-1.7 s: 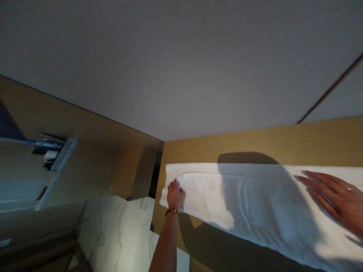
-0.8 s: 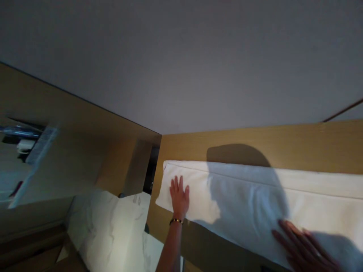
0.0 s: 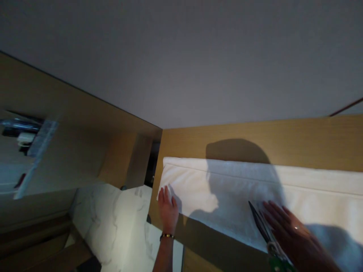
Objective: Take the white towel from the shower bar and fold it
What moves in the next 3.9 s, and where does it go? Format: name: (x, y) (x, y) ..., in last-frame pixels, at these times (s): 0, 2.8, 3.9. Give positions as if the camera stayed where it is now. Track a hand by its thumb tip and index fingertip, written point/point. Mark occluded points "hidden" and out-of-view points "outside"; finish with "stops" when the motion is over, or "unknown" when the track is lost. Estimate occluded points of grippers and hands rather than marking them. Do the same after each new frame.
white towel: (267, 198) outside hidden
left hand: (173, 196)/(168, 187) outside unknown

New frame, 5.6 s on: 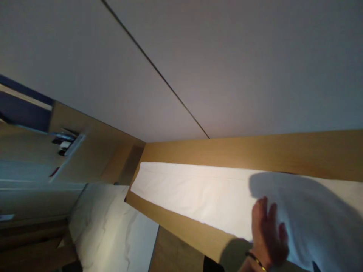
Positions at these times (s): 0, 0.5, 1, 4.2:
white towel: hidden (190, 193) (178, 191) (290, 244)
left hand: (281, 229)/(272, 207) (142, 188)/(142, 184) (137, 180)/(135, 176) (258, 194)/(260, 179)

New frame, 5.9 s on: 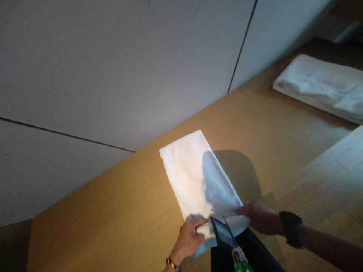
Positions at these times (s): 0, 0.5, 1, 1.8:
white towel: (201, 185) (198, 179) (196, 179) (186, 178)
left hand: (201, 235)/(208, 226) (198, 217)/(198, 202) (198, 216)/(199, 193) (190, 201)/(187, 179)
right hand: (246, 218)/(240, 219) (223, 188)/(229, 193) (226, 177)/(229, 184) (198, 159)/(202, 161)

